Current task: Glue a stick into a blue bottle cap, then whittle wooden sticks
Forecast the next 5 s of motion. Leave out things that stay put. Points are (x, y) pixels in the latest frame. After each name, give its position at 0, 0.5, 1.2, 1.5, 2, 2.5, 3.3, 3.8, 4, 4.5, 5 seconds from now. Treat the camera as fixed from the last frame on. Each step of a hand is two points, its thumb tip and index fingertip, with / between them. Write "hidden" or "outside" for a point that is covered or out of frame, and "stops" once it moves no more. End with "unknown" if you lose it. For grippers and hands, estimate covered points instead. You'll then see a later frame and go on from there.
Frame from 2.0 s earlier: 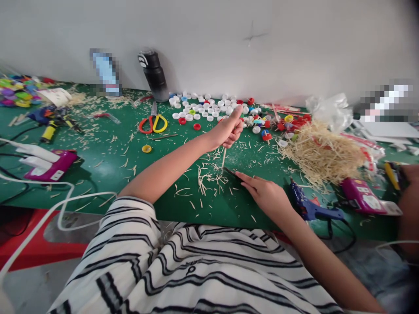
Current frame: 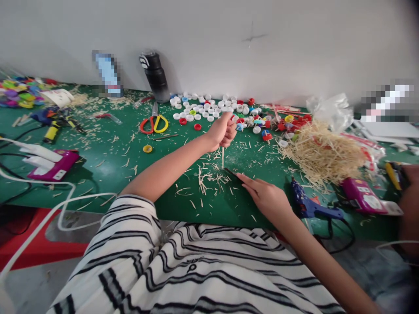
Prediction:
black and red utility knife: (238, 178) (233, 167) (236, 174) (233, 170) (238, 178) (236, 169) (239, 179) (235, 167) (237, 172) (238, 180) (237, 168)
left hand: (234, 112)/(224, 127) (238, 107)/(231, 127) (238, 112)/(227, 128) (236, 109)/(225, 127) (230, 111)/(221, 126) (240, 105)/(230, 129) (236, 104)/(230, 128) (241, 106)/(232, 130) (240, 107)/(231, 130) (242, 106)/(230, 132) (249, 111)/(231, 134)
right hand: (245, 184)/(237, 174) (240, 173)/(234, 163) (243, 179)/(236, 167) (238, 174)/(230, 163) (244, 187)/(237, 175) (241, 174)/(235, 163) (246, 184)/(238, 173) (241, 172)/(233, 160) (241, 177)/(234, 166) (244, 184)/(236, 173) (244, 174)/(236, 163)

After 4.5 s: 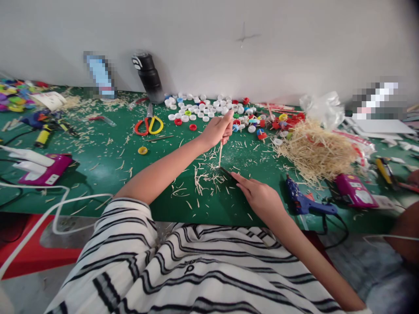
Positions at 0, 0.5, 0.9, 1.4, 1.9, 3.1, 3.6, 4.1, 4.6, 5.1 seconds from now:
thin wooden stick: (221, 149) (221, 150) (222, 150) (223, 154) (222, 155) (219, 158) (217, 155) (218, 150) stops
black and red utility knife: (234, 179) (233, 168) (231, 168) (233, 174) (234, 173) (231, 169) (235, 182) (233, 166) (232, 174) (230, 165)
left hand: (235, 105)/(224, 131) (242, 111)/(225, 134) (239, 108)/(226, 130) (242, 115)/(225, 137) (243, 119)/(225, 140) (239, 120)/(225, 140) (235, 119)/(223, 141) (237, 114)/(222, 135) (233, 112)/(218, 130) (239, 115)/(222, 131)
right hand: (240, 184)/(232, 172) (240, 173)/(232, 162) (237, 174)/(230, 162) (239, 181)/(232, 168) (240, 179)/(232, 168) (236, 175)/(229, 163) (242, 188)/(234, 177) (237, 172)/(229, 161) (238, 178)/(230, 168) (233, 170)/(225, 159)

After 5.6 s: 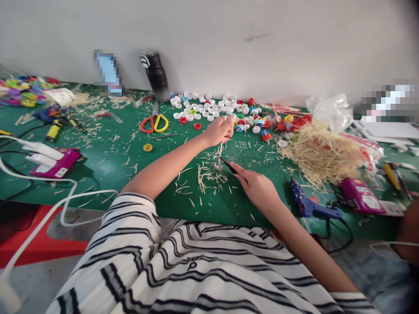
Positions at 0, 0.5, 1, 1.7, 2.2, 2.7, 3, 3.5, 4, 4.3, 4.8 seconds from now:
black and red utility knife: (234, 170) (230, 169) (238, 176) (229, 157) (233, 163) (229, 158) (231, 168) (231, 166) (235, 165) (232, 166) (241, 170)
left hand: (238, 112)/(225, 129) (245, 122)/(231, 139) (240, 118)/(224, 133) (240, 115)/(227, 136) (246, 121)/(231, 140) (238, 117)/(226, 139) (234, 115)/(223, 137) (247, 123)/(231, 138) (239, 121)/(226, 136) (237, 123)/(228, 136) (235, 122)/(227, 135)
right hand: (238, 175)/(232, 164) (234, 175)/(228, 163) (244, 180)/(236, 169) (234, 163)/(228, 151) (237, 169)/(232, 156) (233, 163)/(228, 151) (237, 174)/(231, 164) (233, 167)/(226, 159) (238, 170)/(230, 160) (242, 169)/(227, 160) (248, 176)/(241, 165)

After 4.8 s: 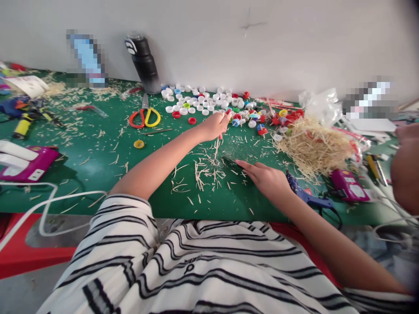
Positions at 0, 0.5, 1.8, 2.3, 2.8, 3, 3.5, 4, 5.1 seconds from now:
black and red utility knife: (238, 166) (232, 153) (231, 164) (234, 157) (231, 150) (229, 153) (232, 145) (229, 145) (228, 148)
left hand: (232, 116)/(224, 130) (229, 120)/(227, 125) (227, 120)/(226, 124) (236, 120)/(229, 123) (231, 116)/(221, 125) (231, 117)/(221, 125) (232, 118)/(222, 125) (229, 115)/(217, 122) (229, 115)/(218, 123)
right hand: (245, 172)/(238, 161) (235, 156)/(227, 146) (236, 168)/(228, 157) (238, 161)/(230, 150) (238, 154)/(230, 139) (233, 156)/(231, 149) (230, 150)/(236, 151) (226, 148)/(234, 148) (225, 150)/(232, 152)

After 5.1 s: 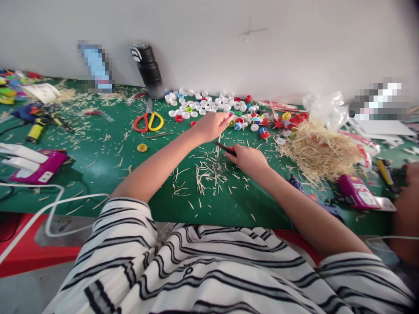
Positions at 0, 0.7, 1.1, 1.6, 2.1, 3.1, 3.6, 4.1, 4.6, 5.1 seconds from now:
black and red utility knife: (230, 151) (231, 153) (232, 158) (229, 157) (232, 161) (231, 160) (231, 162) (228, 160) (238, 169) (247, 158)
right hand: (226, 153)/(234, 155) (228, 156)/(237, 157) (229, 161)/(239, 163) (226, 160)/(235, 161) (232, 164)/(241, 164) (228, 162)/(238, 162) (230, 166)/(239, 167) (227, 163)/(235, 165) (236, 174)/(246, 177) (250, 166)/(251, 164)

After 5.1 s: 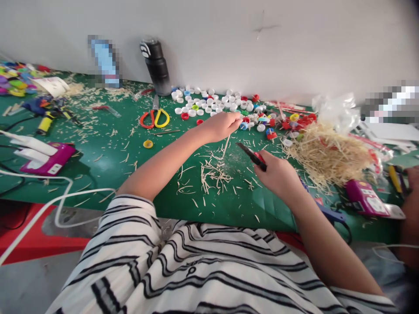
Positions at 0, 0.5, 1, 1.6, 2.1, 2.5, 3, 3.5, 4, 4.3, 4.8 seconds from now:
black and red utility knife: (253, 158) (254, 154) (243, 157) (243, 156) (239, 165) (242, 159) (239, 160) (235, 159) (240, 158) (245, 155) (253, 153)
left hand: (240, 122)/(231, 127) (235, 122)/(225, 127) (234, 122)/(224, 127) (241, 128)/(224, 136) (243, 129)/(227, 136) (242, 127)/(229, 134) (237, 124)/(224, 131) (237, 124)/(224, 131) stops
right hand: (257, 167)/(257, 164) (251, 165)/(249, 156) (246, 162)/(238, 151) (249, 160)/(237, 147) (239, 169)/(229, 159) (243, 161)/(233, 150) (241, 165)/(232, 153) (238, 164)/(229, 152) (240, 162)/(231, 151) (245, 161)/(236, 145) (248, 170)/(244, 139)

